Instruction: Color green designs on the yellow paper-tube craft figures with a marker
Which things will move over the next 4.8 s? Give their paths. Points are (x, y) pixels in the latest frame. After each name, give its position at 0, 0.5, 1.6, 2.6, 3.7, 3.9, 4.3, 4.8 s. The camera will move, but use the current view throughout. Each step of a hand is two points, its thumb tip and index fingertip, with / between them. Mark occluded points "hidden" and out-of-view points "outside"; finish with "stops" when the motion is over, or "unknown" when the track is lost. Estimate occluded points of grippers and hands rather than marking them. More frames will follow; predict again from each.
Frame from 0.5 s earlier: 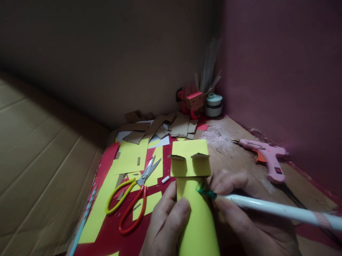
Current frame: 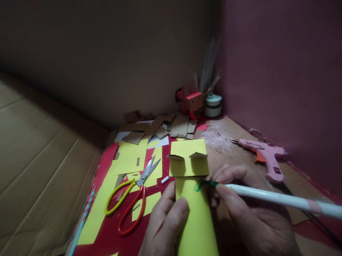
white marker with green tip: (277, 198) (277, 201) (276, 196) (277, 201) (276, 204) (277, 202) (276, 198) (276, 205)
right hand: (218, 187)/(216, 188) (216, 187)/(218, 193) (219, 187)/(218, 189) (219, 185)/(220, 190) (217, 189)/(220, 196) (216, 188)/(218, 192) (219, 187)/(218, 189) (213, 188)/(218, 195)

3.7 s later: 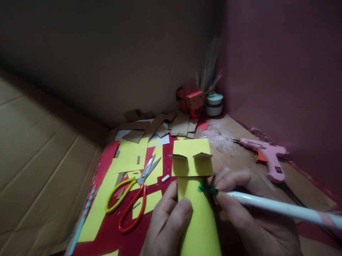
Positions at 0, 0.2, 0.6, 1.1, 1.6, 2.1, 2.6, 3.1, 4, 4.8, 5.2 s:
left hand: (186, 191)/(184, 178) (185, 192)/(183, 176) (185, 192)/(182, 178) (188, 189)/(188, 179) (188, 189)/(188, 177) (189, 191)/(193, 177) (190, 191)/(192, 177) (190, 192)/(191, 177) (191, 191)/(195, 178) stops
right hand: (218, 190)/(221, 197) (217, 189)/(219, 193) (220, 188)/(220, 190) (214, 188)/(219, 196) (215, 190)/(219, 200) (218, 190)/(222, 201) (217, 195)/(220, 204) (217, 196)/(221, 203) (216, 194)/(219, 201) (220, 194)/(223, 202) (221, 192)/(224, 197)

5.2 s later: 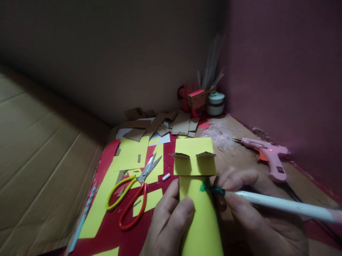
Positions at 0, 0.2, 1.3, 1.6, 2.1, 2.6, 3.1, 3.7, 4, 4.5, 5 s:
yellow paper-tube craft figure: (197, 196) (196, 196) (189, 195) (191, 195) (189, 193) (184, 189) (180, 175) (181, 180) (182, 183) (183, 184) (183, 185)
white marker with green tip: (284, 205) (284, 204) (303, 203) (301, 207) (294, 212) (292, 217) (237, 214) hidden (261, 244) (276, 238) (273, 238)
left hand: (192, 188)/(196, 175) (192, 189)/(199, 177) (184, 193)/(185, 177) (183, 194)/(186, 174) (183, 193)/(192, 175) (173, 188)/(185, 180) (175, 185)/(177, 161) (183, 190)/(186, 166) (182, 193)/(184, 167) (182, 195)/(184, 168) (181, 189)/(185, 167)
right hand: (223, 190)/(227, 195) (223, 189)/(226, 193) (229, 186)/(230, 194) (228, 189)/(230, 197) (229, 194)/(230, 199) (227, 194)/(227, 197) (194, 219)/(205, 174) (223, 212)/(207, 202) (206, 206)/(208, 209) (205, 206)/(210, 212) (204, 206)/(209, 217)

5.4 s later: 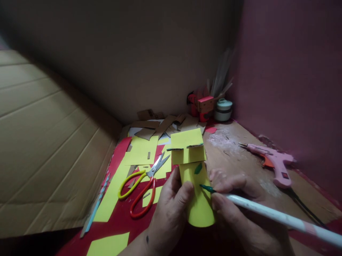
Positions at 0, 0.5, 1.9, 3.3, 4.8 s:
white marker with green tip: (271, 213) (271, 214) (271, 216) (276, 203) (275, 218)
right hand: (211, 193)/(216, 198) (213, 195)/(217, 203) (214, 195)/(218, 203) (220, 180)/(221, 187) (213, 199)/(221, 206)

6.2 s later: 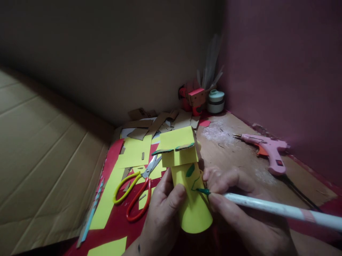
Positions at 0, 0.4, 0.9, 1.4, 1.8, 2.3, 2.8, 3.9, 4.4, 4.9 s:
white marker with green tip: (270, 207) (273, 196) (274, 183) (282, 189) (277, 209) (267, 227) (266, 225) (273, 207) (275, 201) (275, 201)
left hand: (183, 180)/(188, 165) (186, 179)/(187, 164) (186, 180)/(189, 167) (180, 177)/(190, 165) (178, 179)/(189, 165) (183, 184)/(189, 168) (183, 185)/(191, 173) stops
right hand: (211, 192)/(216, 204) (214, 185)/(218, 195) (216, 171)/(219, 182) (217, 177)/(220, 184) (208, 199)/(219, 205) (209, 202)/(221, 217) (206, 199)/(215, 213) (214, 184)/(220, 195) (213, 178)/(220, 190) (213, 182)/(220, 189)

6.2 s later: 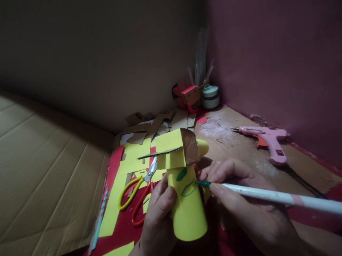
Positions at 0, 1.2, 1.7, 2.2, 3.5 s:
white marker with green tip: (267, 196) (266, 197) (266, 197) (266, 207) (267, 206)
left hand: (175, 185)/(184, 178) (175, 185)/(185, 176) (176, 184)/(186, 175) (176, 185)/(184, 174) (176, 183)/(185, 170)
right hand: (205, 181)/(214, 190) (204, 181)/(214, 192) (207, 179)/(214, 192) (208, 187)/(214, 197) (208, 190)/(218, 202)

